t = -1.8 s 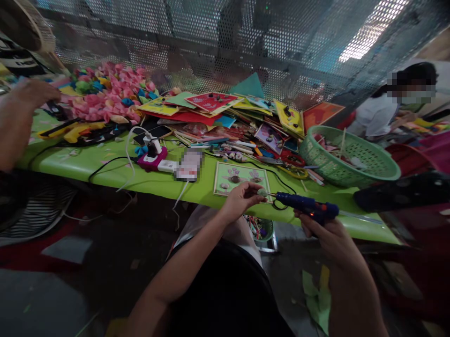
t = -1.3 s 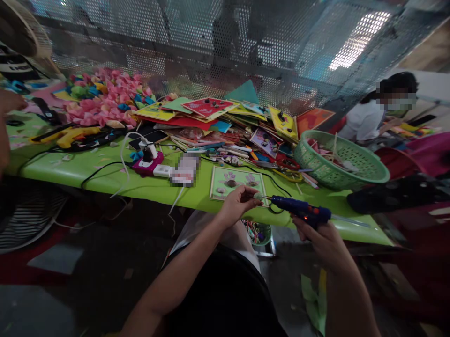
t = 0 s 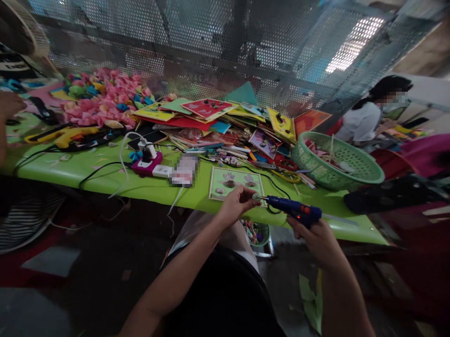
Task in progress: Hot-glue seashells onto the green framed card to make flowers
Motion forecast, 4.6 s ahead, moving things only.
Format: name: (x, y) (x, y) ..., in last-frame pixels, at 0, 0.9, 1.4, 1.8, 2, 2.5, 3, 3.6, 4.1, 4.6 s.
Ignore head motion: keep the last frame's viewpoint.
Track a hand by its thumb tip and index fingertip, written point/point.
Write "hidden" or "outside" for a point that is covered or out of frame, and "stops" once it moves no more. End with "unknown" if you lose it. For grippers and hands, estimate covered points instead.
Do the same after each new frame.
blue hot glue gun: (295, 209) (296, 209) (298, 209) (300, 209) (297, 209) (317, 205) (339, 204) stops
gray oval seashell: (256, 197) (256, 196) (256, 195) (255, 194) (255, 195) (253, 191) (246, 176) (249, 176) (248, 186) (246, 188)
left hand: (263, 203)/(254, 195) (262, 201)/(253, 195) (262, 201)/(254, 195) (262, 199)/(253, 194) (262, 200)/(253, 194) (259, 197)/(254, 189) (253, 182)/(248, 173) (255, 174)/(252, 174) (250, 189)/(253, 187) (247, 191)/(247, 189)
right hand: (287, 218)/(297, 231) (288, 219)/(296, 230) (288, 217)/(296, 230) (290, 218)/(298, 232) (288, 217)/(296, 230) (305, 212)/(303, 218) (333, 207)/(332, 209) stops

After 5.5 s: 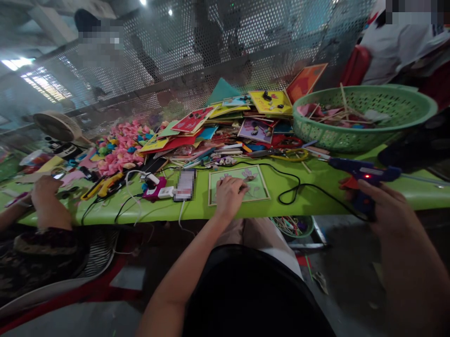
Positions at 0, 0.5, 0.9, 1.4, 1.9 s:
blue hot glue gun: (361, 172) (361, 172) (365, 171) (354, 168) hidden
right hand: (354, 180)/(352, 184) (351, 182)/(351, 183) (352, 179)/(352, 182) (346, 167)/(343, 179) unknown

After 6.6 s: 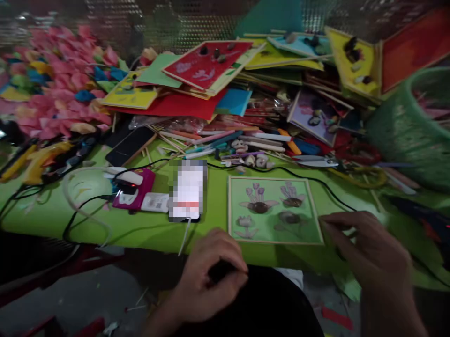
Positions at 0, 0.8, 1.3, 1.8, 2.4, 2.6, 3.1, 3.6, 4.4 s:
left hand: (244, 276)/(245, 279) (254, 240)/(252, 222) (254, 238)/(251, 223) (246, 229)/(251, 224) (242, 225)/(251, 221) (240, 224)/(249, 219) (242, 227)/(244, 214) (244, 226)/(245, 217) (247, 227)/(250, 220)

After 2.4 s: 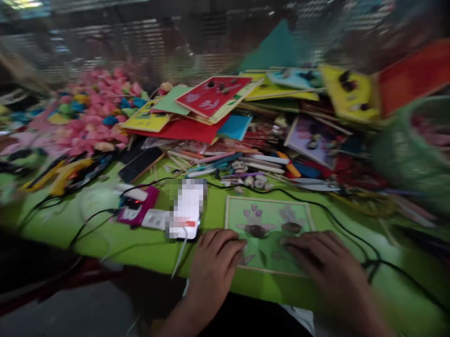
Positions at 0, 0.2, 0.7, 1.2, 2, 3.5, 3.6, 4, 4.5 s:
left hand: (238, 248)/(247, 245) (237, 247)/(245, 242) (238, 251)/(240, 236) (240, 249)/(242, 239) (243, 251)/(246, 243) (243, 249)/(244, 244) (243, 250)/(244, 244) (232, 247)/(237, 243) (234, 250)/(239, 245)
right hand: (294, 247)/(288, 244) (291, 240)/(286, 241) (317, 249)/(313, 239) (338, 254)/(329, 245) (298, 253)/(292, 241) (303, 255)/(296, 245) (303, 256)/(296, 246) (311, 254)/(305, 243) unknown

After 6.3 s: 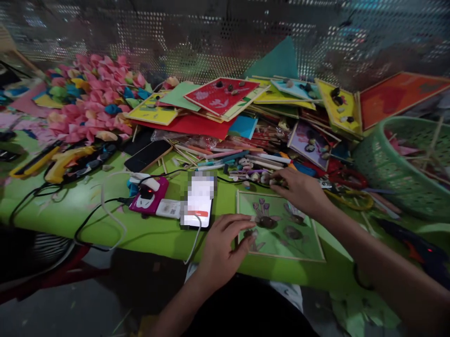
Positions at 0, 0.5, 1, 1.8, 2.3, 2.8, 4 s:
small pinkish seashell: hidden hidden hidden (261, 184) (262, 204) (261, 202) hidden
left hand: (252, 237)/(257, 227) (253, 238)/(259, 228) (253, 236)/(258, 227) (252, 222)/(250, 201) (271, 208)/(259, 199) (267, 207)/(261, 203) (240, 200)/(243, 201)
right hand: (274, 184)/(271, 179) (256, 178)/(252, 175) (266, 167)/(263, 169) (258, 183)/(259, 184) (266, 203)/(262, 205) (267, 198)/(268, 207) (234, 180)/(234, 180)

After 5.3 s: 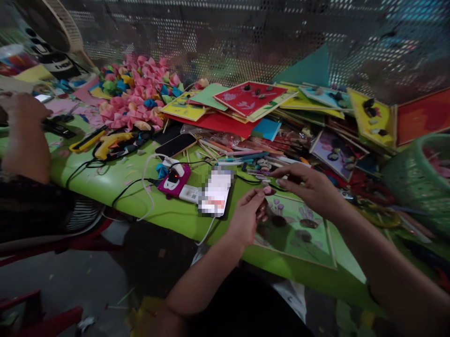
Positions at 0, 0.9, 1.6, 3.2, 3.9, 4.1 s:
blue hot glue gun: (432, 262) (432, 262) (432, 262) outside (424, 281) (422, 279)
white seashell: hidden (295, 204) (326, 237) (321, 232) stops
left hand: (271, 188)/(270, 195) (289, 199)/(286, 201) (337, 243)/(321, 228) (338, 241)/(319, 227) (337, 240)/(315, 226) (335, 240)/(314, 226)
right hand: (278, 181)/(272, 176) (297, 207)/(295, 201) (332, 237)/(326, 226) (440, 300)/(394, 283) (399, 287)/(376, 280) (398, 289)/(377, 284)

